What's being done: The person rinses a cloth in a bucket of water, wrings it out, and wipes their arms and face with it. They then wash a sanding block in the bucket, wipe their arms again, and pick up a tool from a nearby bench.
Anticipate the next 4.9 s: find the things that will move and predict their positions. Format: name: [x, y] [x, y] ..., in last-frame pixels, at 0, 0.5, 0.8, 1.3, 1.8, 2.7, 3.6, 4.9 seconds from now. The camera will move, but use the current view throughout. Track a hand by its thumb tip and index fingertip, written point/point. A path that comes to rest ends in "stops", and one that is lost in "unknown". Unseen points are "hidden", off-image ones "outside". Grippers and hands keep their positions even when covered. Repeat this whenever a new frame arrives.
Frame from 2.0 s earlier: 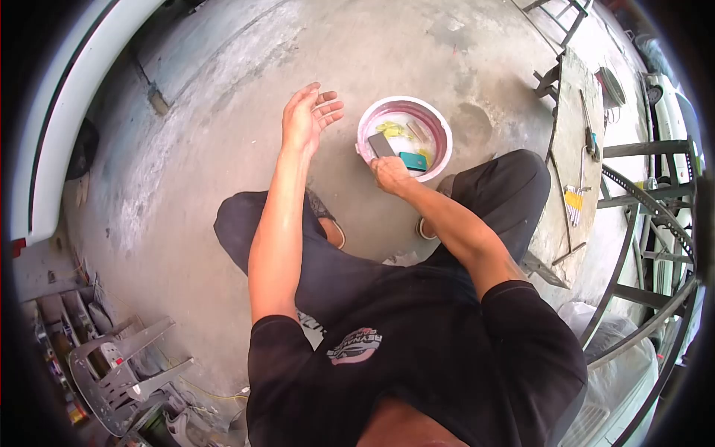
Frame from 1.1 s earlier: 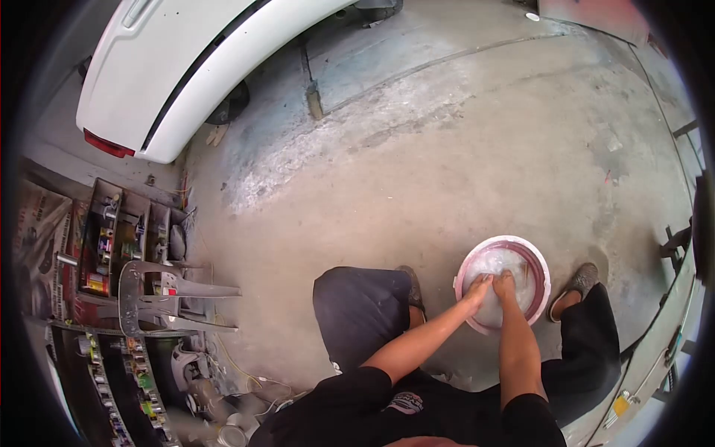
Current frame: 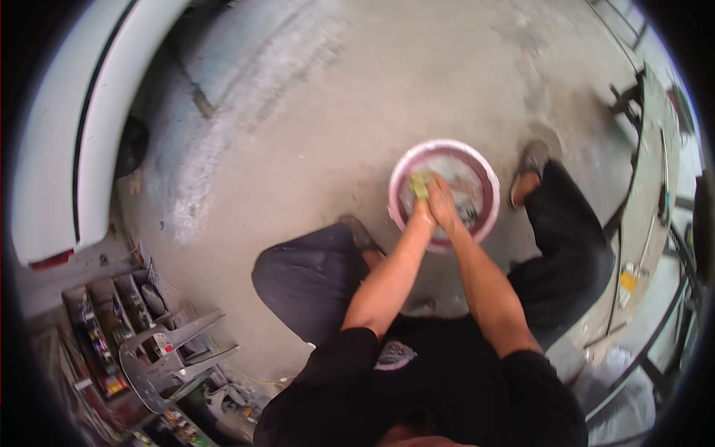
yellow-green cloth: [420, 184] [438, 186] [450, 187] [447, 185] [454, 203] [446, 191] [444, 177] [462, 197]
left hand: [416, 182]/[432, 183] [428, 175]/[446, 178] [437, 172]/[451, 177] [452, 197]/[457, 189] [444, 214]/[448, 210] [440, 166]/[445, 176] [443, 180]/[438, 177] [468, 207]/[465, 201]
right hand: [431, 184]/[428, 177] [432, 186]/[435, 179] [440, 207]/[437, 188] [440, 169]/[443, 169] [420, 222]/[421, 212] [436, 212]/[432, 194] [451, 175]/[438, 177] [428, 176]/[422, 174]

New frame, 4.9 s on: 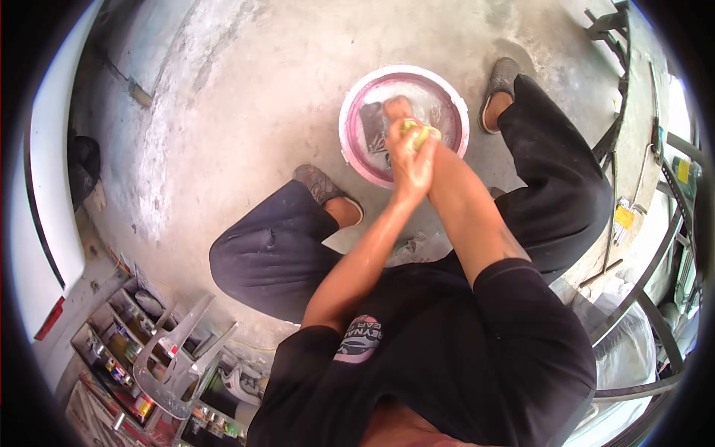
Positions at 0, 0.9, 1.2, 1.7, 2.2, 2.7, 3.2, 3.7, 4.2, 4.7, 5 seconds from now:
yellow-green cloth: [416, 133] [403, 116] [409, 115] [396, 111] [405, 135] [407, 128] [410, 118] [404, 127] [395, 117] [403, 141] [402, 141]
left hand: [432, 139]/[427, 132] [405, 113]/[408, 103] [421, 118]/[415, 105] [425, 110]/[423, 110] [394, 106]/[395, 99] [395, 109]/[390, 100] [413, 132]/[409, 115] [392, 127]/[390, 107] [391, 110]/[383, 98] [373, 162]/[400, 128] [393, 149]/[397, 128]
right hand: [384, 107]/[377, 105] [403, 100]/[396, 105] [393, 105]/[390, 105] [399, 141]/[396, 129] [391, 115]/[386, 113] [398, 112]/[404, 109] [418, 111]/[406, 107] [414, 128]/[400, 124] [412, 105]/[392, 116] [403, 144]/[397, 135] [398, 163]/[394, 145]

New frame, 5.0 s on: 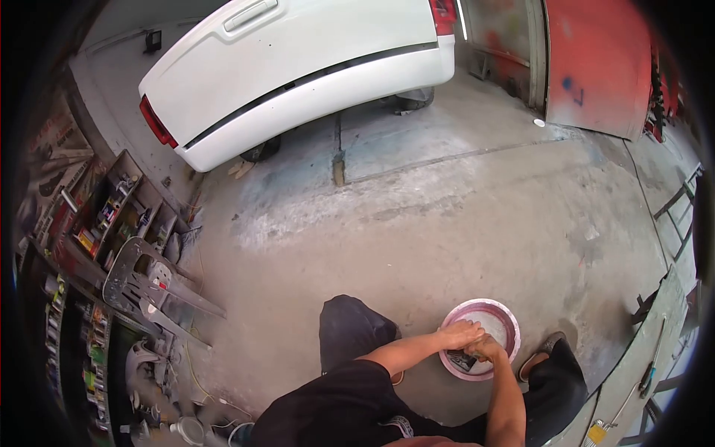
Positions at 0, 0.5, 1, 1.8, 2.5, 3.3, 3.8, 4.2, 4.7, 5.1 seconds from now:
yellow-green cloth: [477, 341] [475, 341] [474, 341] [471, 328] [474, 328] hidden hidden [483, 323] [480, 314] [511, 296]
left hand: [469, 343]/[480, 333] [474, 343]/[469, 340] [468, 351]/[469, 345] [503, 297]/[502, 309] [491, 302]/[490, 316] [499, 311]/[497, 316] [478, 312]/[475, 313] [481, 300]/[485, 301] [482, 283]/[499, 290] [497, 279]/[516, 285]
right hand: [465, 353]/[467, 345] [474, 344]/[480, 339] [470, 350]/[479, 340] [466, 333]/[464, 329] [463, 335]/[462, 337] [461, 339]/[463, 342] [459, 341]/[470, 333] [482, 321]/[489, 315] [472, 320]/[480, 310] [512, 292]/[511, 287]

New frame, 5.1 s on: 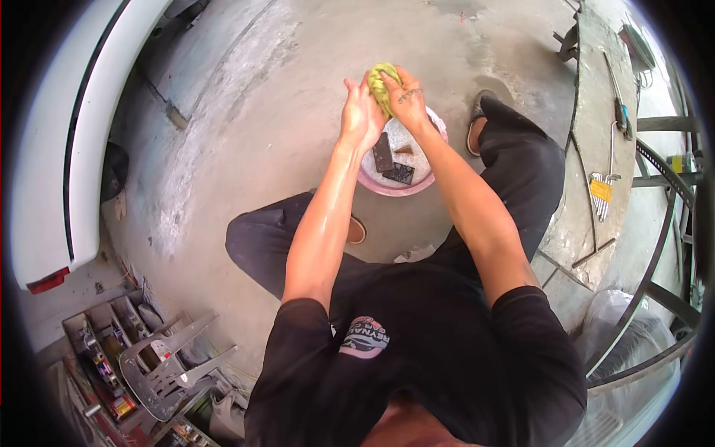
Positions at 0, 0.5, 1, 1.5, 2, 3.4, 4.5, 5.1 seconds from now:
yellow-green cloth: [382, 85] [332, 201] [337, 115] [352, 210] [341, 124] [362, 126] [366, 127] [367, 135]
left hand: [347, 79]/[380, 70] [331, 68]/[342, 79] [359, 69]/[369, 66] [342, 82]/[344, 83] [382, 125]/[389, 106] [350, 169]/[372, 151] [343, 182]/[355, 166] [343, 186]/[353, 172]
right hand: [379, 79]/[375, 75] [335, 211]/[325, 195] [343, 123]/[336, 113] [357, 232]/[346, 216] [344, 131]/[343, 117] [357, 127]/[352, 112] [363, 125]/[356, 120] [363, 137]/[355, 130]

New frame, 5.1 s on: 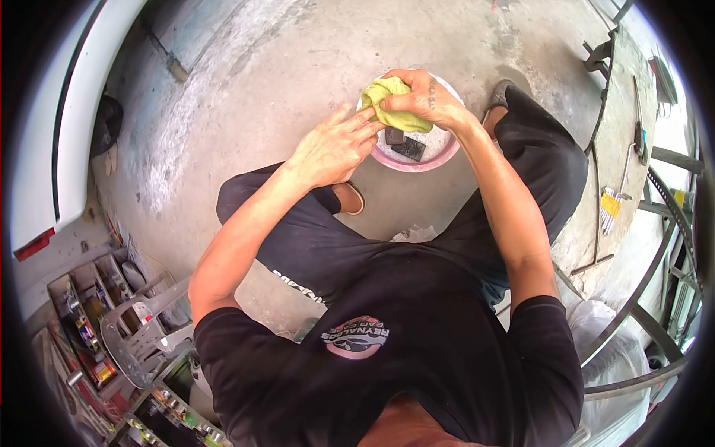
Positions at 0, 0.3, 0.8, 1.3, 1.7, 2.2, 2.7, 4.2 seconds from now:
yellow-green cloth: [392, 103] [386, 108] [384, 107] [380, 92] [378, 97] [383, 101] [383, 103] [362, 98]
left hand: [357, 154]/[370, 141] [357, 156]/[371, 142] [356, 158]/[369, 144] [320, 110]/[310, 86] [342, 105]/[324, 82] [351, 101]/[333, 86] [351, 100]/[337, 90] [343, 81]/[370, 86]
right hand: [389, 105]/[379, 96] [384, 110]/[377, 99] [382, 110]/[379, 100] [377, 82]/[370, 75] [365, 92]/[360, 80] [373, 99]/[367, 85] [375, 97]/[369, 85] [362, 95]/[359, 88]

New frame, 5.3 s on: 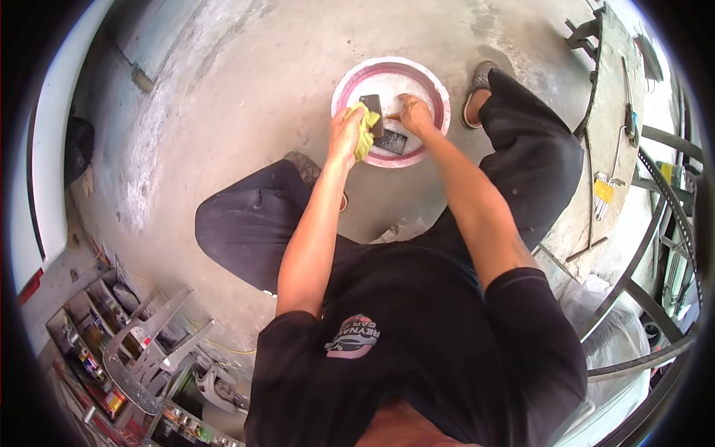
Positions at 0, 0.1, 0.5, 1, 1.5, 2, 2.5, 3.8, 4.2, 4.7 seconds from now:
yellow-green cloth: [364, 130] [367, 128] [381, 101] [377, 114] [382, 143] [364, 101] [385, 95] [384, 76] [396, 71] [396, 71]
gray sandpaper sheet with orange-brown side: [393, 116] [394, 115] [396, 108] [399, 99] [367, 115] [354, 102] [360, 96] [358, 93] [361, 97] [380, 102]
left hand: [360, 110]/[364, 109] [362, 113]/[364, 110] [378, 114]/[375, 110] [382, 119]/[371, 103] [370, 115]/[372, 108] [345, 108]/[331, 94] [364, 111]/[340, 87] [355, 108]/[353, 89] [367, 112]/[361, 97] [370, 120]/[369, 105]
right hand: [394, 112]/[400, 104] [394, 113]/[401, 105] [391, 136]/[396, 134] [404, 102]/[404, 97] [392, 109]/[382, 106] [391, 126]/[390, 119] [384, 123]/[385, 117] [377, 110]/[373, 111] [373, 110]/[367, 116] [385, 119]/[381, 120]

